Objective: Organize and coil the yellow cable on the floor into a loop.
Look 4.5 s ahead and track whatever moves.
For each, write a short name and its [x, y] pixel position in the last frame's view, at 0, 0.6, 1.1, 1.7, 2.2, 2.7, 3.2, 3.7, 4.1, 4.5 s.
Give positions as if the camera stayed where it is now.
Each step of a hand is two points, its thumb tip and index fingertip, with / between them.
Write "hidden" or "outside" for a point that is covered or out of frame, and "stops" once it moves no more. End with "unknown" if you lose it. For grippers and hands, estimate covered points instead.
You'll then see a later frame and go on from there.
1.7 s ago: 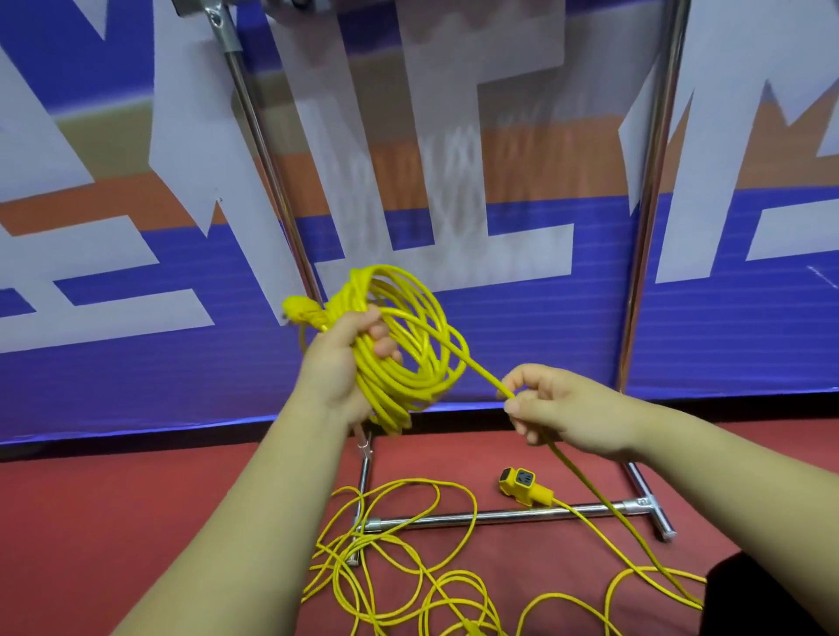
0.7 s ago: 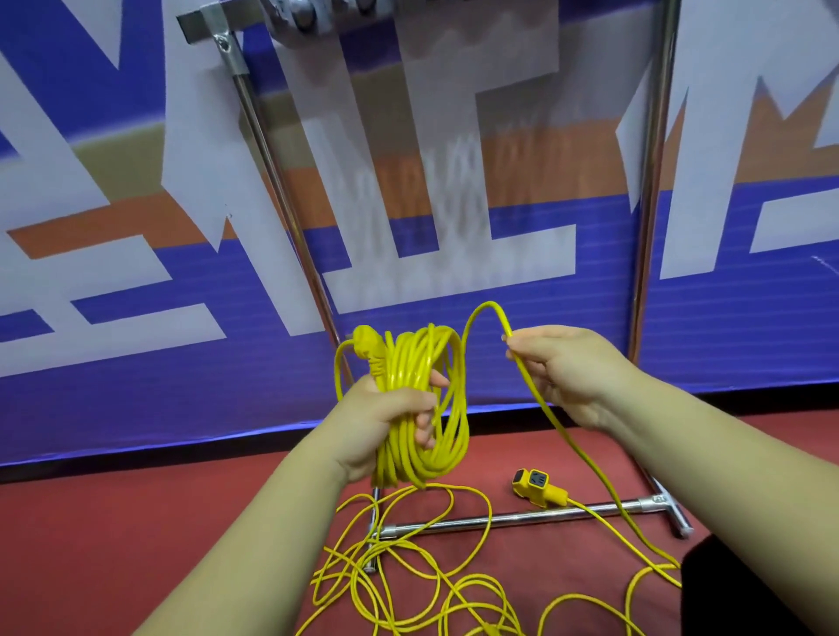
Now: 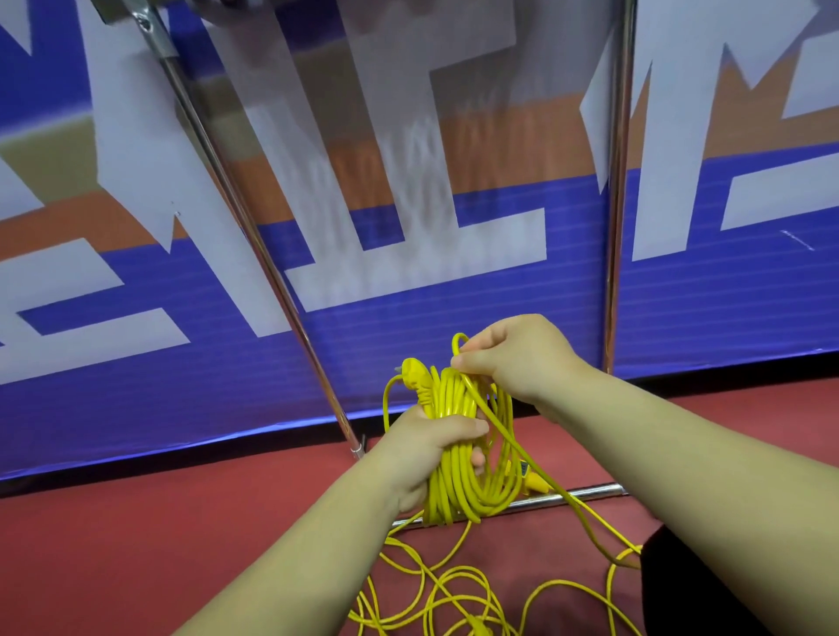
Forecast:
yellow extension cable with socket: [465, 446] [461, 435] [370, 375] [329, 387] [295, 381] [409, 410] [318, 380] [270, 390] [341, 389] [416, 417]
left hand: [491, 430]/[488, 428] [478, 407]/[483, 400] [357, 330]/[359, 338] [307, 318]/[311, 322] [306, 326]/[313, 322] [433, 379]/[432, 391] [297, 318]/[294, 333] [251, 330]/[251, 327] [342, 351]/[348, 344] [442, 399]/[449, 388]
right hand: [449, 359]/[462, 358] [451, 357]/[452, 364] [430, 415]/[435, 394] [425, 398]/[414, 393] [469, 388]/[486, 399] [437, 350]/[450, 373] [489, 366]/[480, 367] [510, 366]/[508, 369] [484, 362]/[474, 364] [471, 353]/[462, 349]

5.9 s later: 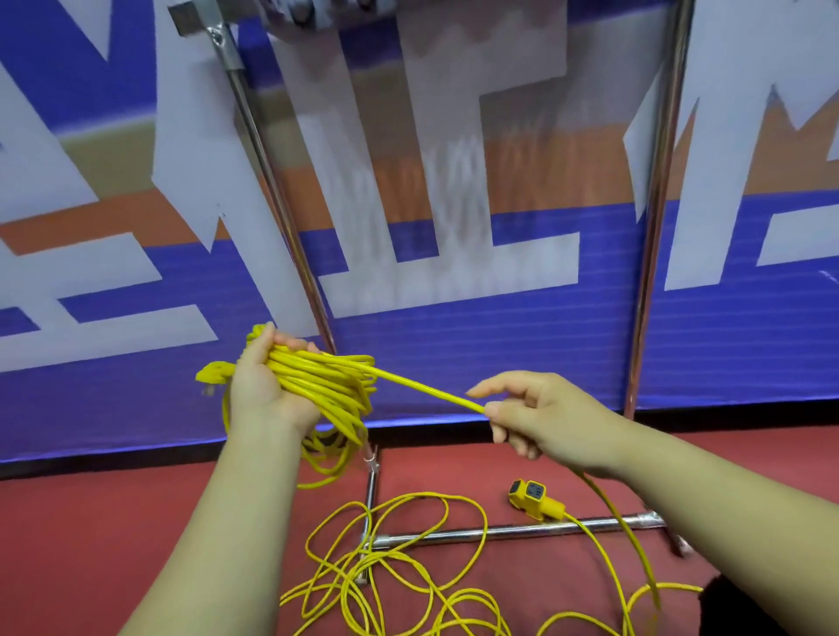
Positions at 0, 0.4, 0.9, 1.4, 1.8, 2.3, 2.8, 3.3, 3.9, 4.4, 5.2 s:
yellow extension cable with socket: [321, 391] [357, 402] [441, 432] [455, 429] [350, 390] [344, 380] [390, 401] [399, 416] [481, 439] [491, 446] [396, 388]
left hand: [279, 320]/[283, 338] [373, 351]/[377, 352] [464, 377]/[477, 390] [487, 409]/[482, 415] [342, 334]/[334, 348] [320, 321]/[325, 321] [390, 364]/[393, 354] [412, 362]/[413, 374] [507, 428]/[517, 411] [515, 434]/[528, 421] [394, 341]/[400, 327]
right hand: [485, 408]/[467, 400] [497, 388]/[494, 397] [491, 366]/[490, 367] [508, 371]/[503, 366] [537, 376]/[530, 387] [547, 369]/[543, 373] [537, 363]/[532, 359] [543, 352]/[541, 354] [524, 360]/[517, 346] [507, 374]/[513, 360] [461, 453]/[480, 431]

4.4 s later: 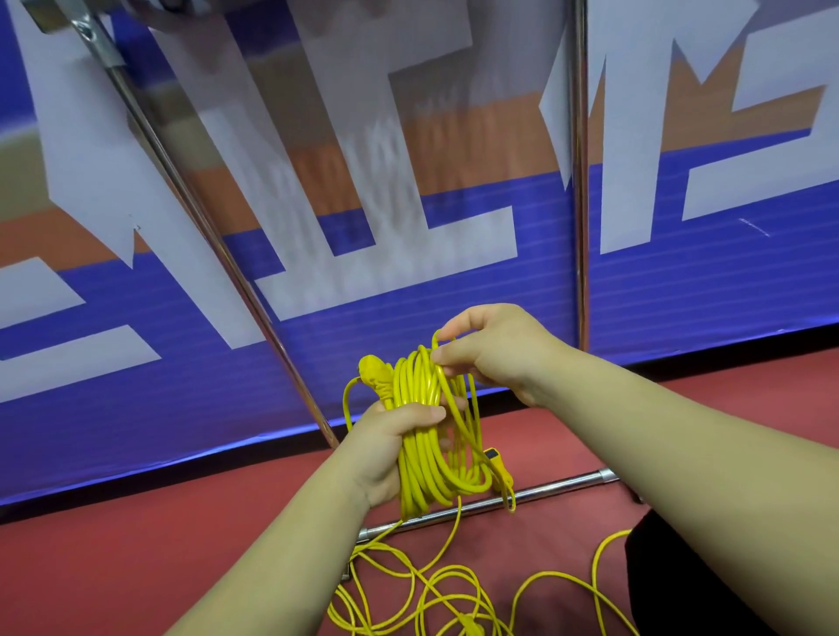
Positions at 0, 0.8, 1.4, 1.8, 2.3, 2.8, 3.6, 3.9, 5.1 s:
yellow extension cable with socket: [426, 433] [325, 388] [253, 405] [350, 428] [395, 433] [311, 377] [220, 405] [241, 399] [401, 448]
left hand: [447, 418]/[462, 402] [303, 342]/[315, 326] [230, 343]/[237, 345] [374, 399]/[387, 382] [421, 400]/[419, 404] [290, 320]/[287, 335] [222, 347]/[222, 330] [230, 349]/[231, 336] [398, 386]/[440, 395]
right hand: [436, 358]/[441, 343] [406, 442]/[423, 417] [409, 387]/[410, 394] [419, 366]/[423, 378] [415, 370]/[421, 369] [429, 407]/[433, 395] [464, 421]/[455, 424] [494, 384]/[486, 391] [436, 368]/[431, 374]

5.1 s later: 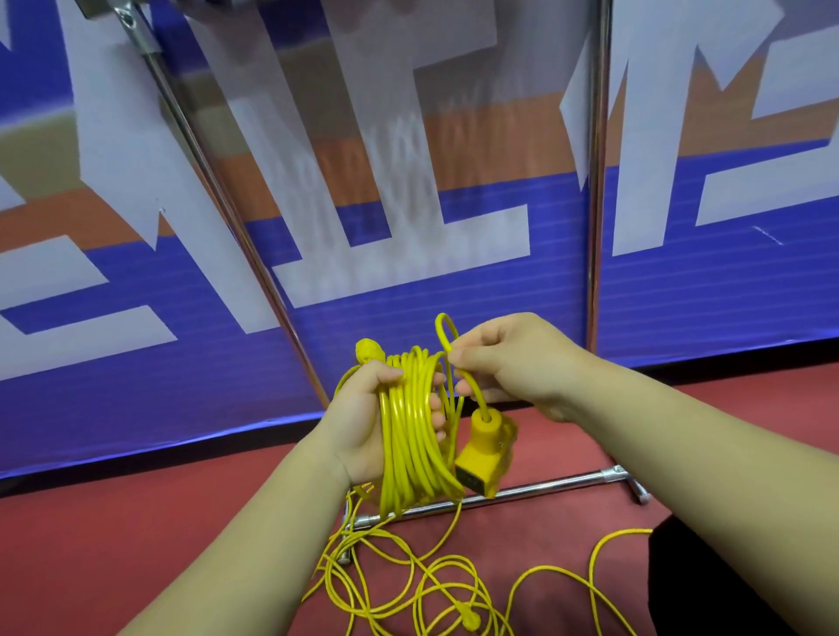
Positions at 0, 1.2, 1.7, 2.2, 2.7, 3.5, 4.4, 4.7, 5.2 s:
yellow extension cable with socket: [413, 430] hidden hidden [418, 462] [441, 430] [431, 470] [476, 398] [465, 394] [462, 426]

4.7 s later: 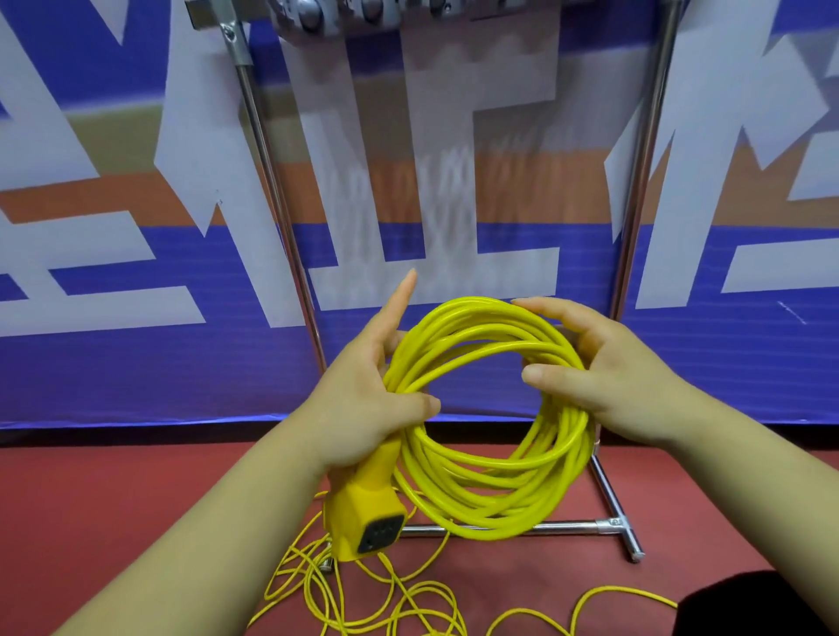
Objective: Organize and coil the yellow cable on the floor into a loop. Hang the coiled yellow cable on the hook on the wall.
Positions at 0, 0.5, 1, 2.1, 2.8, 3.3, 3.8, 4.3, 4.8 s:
yellow extension cable with socket: [488, 417] [483, 446] [480, 445] [678, 49] outside outside outside outside outside
left hand: [439, 401]/[420, 269] [428, 395]/[461, 309] [433, 384]/[451, 286] outside outside outside outside outside outside
right hand: [523, 376]/[511, 309] [512, 407]/[496, 323] [511, 385]/[490, 310] outside outside outside outside outside outside

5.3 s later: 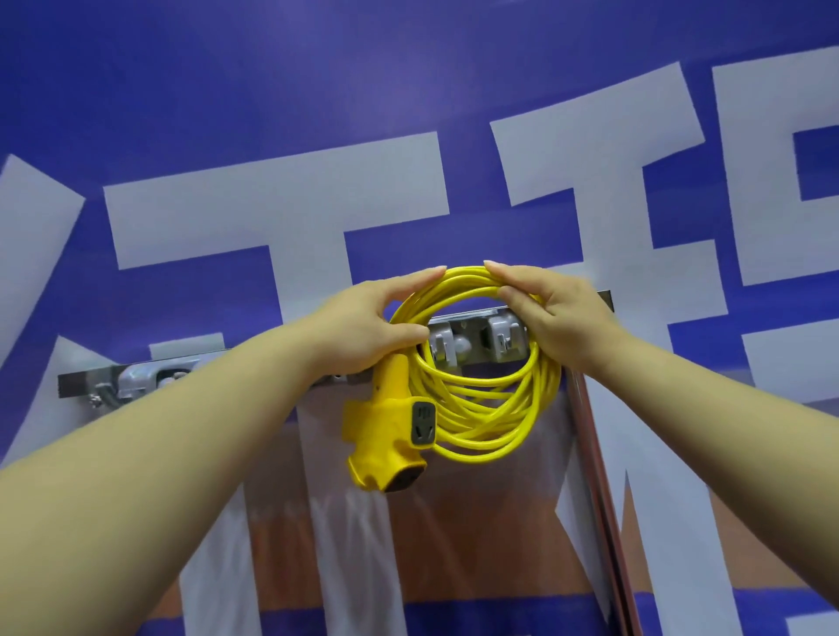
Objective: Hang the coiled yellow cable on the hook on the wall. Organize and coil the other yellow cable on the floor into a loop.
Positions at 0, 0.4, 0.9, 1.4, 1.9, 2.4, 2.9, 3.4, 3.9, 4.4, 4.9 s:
yellow extension cable with socket: [472, 366] [471, 367] [471, 379] [473, 387] [475, 391] [470, 390] [459, 396] [459, 396] [459, 396] hidden hidden
left hand: [432, 324]/[444, 259] [428, 332]/[450, 261] [426, 366]/[455, 290] [429, 367]/[439, 264] [430, 368]/[432, 269] [411, 381]/[403, 292] [333, 571]/[325, 441] outside outside unknown
right hand: [504, 289]/[489, 261] [510, 294]/[492, 263] [517, 322]/[512, 270] [529, 338]/[521, 288] [521, 350]/[529, 281] [509, 373]/[521, 290] [484, 546]/[489, 418] outside outside unknown

